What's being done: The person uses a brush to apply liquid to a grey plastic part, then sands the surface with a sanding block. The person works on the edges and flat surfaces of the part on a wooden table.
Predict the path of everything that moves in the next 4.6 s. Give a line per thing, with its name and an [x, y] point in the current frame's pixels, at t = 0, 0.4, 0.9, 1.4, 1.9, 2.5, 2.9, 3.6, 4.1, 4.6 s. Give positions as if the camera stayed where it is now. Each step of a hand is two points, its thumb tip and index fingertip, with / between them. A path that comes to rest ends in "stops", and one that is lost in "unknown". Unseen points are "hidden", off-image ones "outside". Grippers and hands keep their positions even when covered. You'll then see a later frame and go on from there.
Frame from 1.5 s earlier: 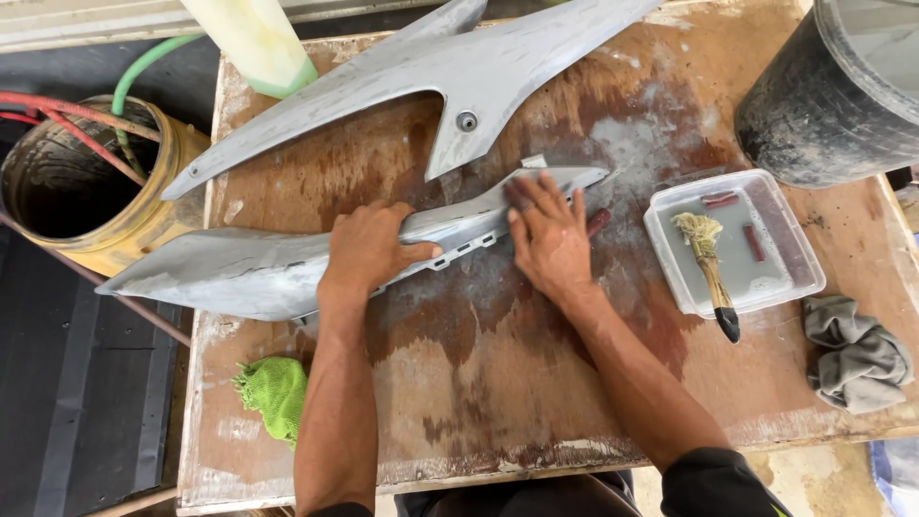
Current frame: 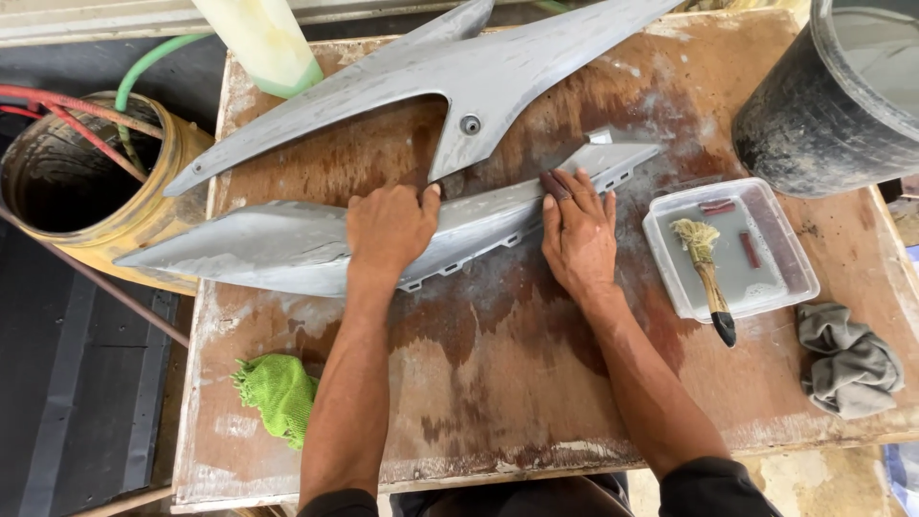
long tapered grey plastic fairing: [385, 241] [389, 230] [386, 230] [376, 231] [364, 238] [351, 244] [352, 248] stops
maroon sanding block: [554, 187] [544, 190] [561, 188] [537, 202] [534, 204] [506, 218] [533, 197] [541, 183] [575, 171] [511, 210]
left hand: [432, 194]/[413, 216] [474, 174]/[458, 189] [465, 250]/[420, 189] [456, 267]/[428, 192] [460, 276]/[436, 197] [469, 282]/[441, 197] [467, 285]/[448, 200] [481, 286]/[461, 201] stops
right hand: [546, 201]/[543, 177] [535, 207]/[527, 176] [554, 204]/[548, 173] [529, 221]/[523, 186] [527, 224]/[521, 187] [498, 239]/[487, 205] [527, 211]/[519, 189] [535, 197]/[525, 176] [567, 186]/[560, 164] [508, 225]/[497, 199]

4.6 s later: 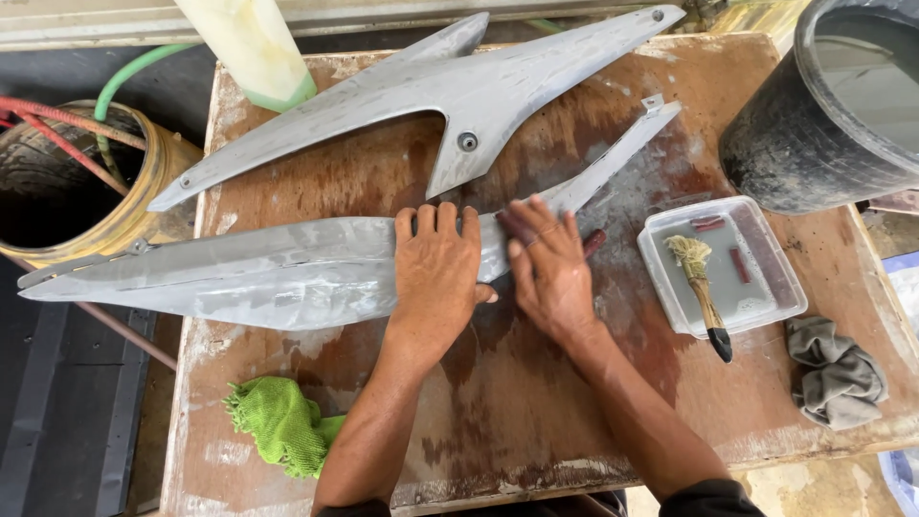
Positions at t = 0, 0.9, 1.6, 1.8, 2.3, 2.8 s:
long tapered grey plastic fairing: [362, 269] [375, 262] [402, 249] [426, 241] [442, 237] [466, 225]
maroon sanding block: [515, 227] [513, 227] [561, 199] [564, 201] [547, 212] [528, 222]
left hand: [486, 299]/[465, 216] [405, 239]/[356, 206] [397, 191]/[373, 217] [412, 188]/[386, 217] [430, 192]/[404, 223] [425, 188]/[426, 241]
right hand: [512, 242]/[501, 216] [509, 244]/[496, 215] [551, 214]/[548, 185] [551, 214]/[551, 182] [537, 226]/[535, 193] [518, 235]/[512, 201]

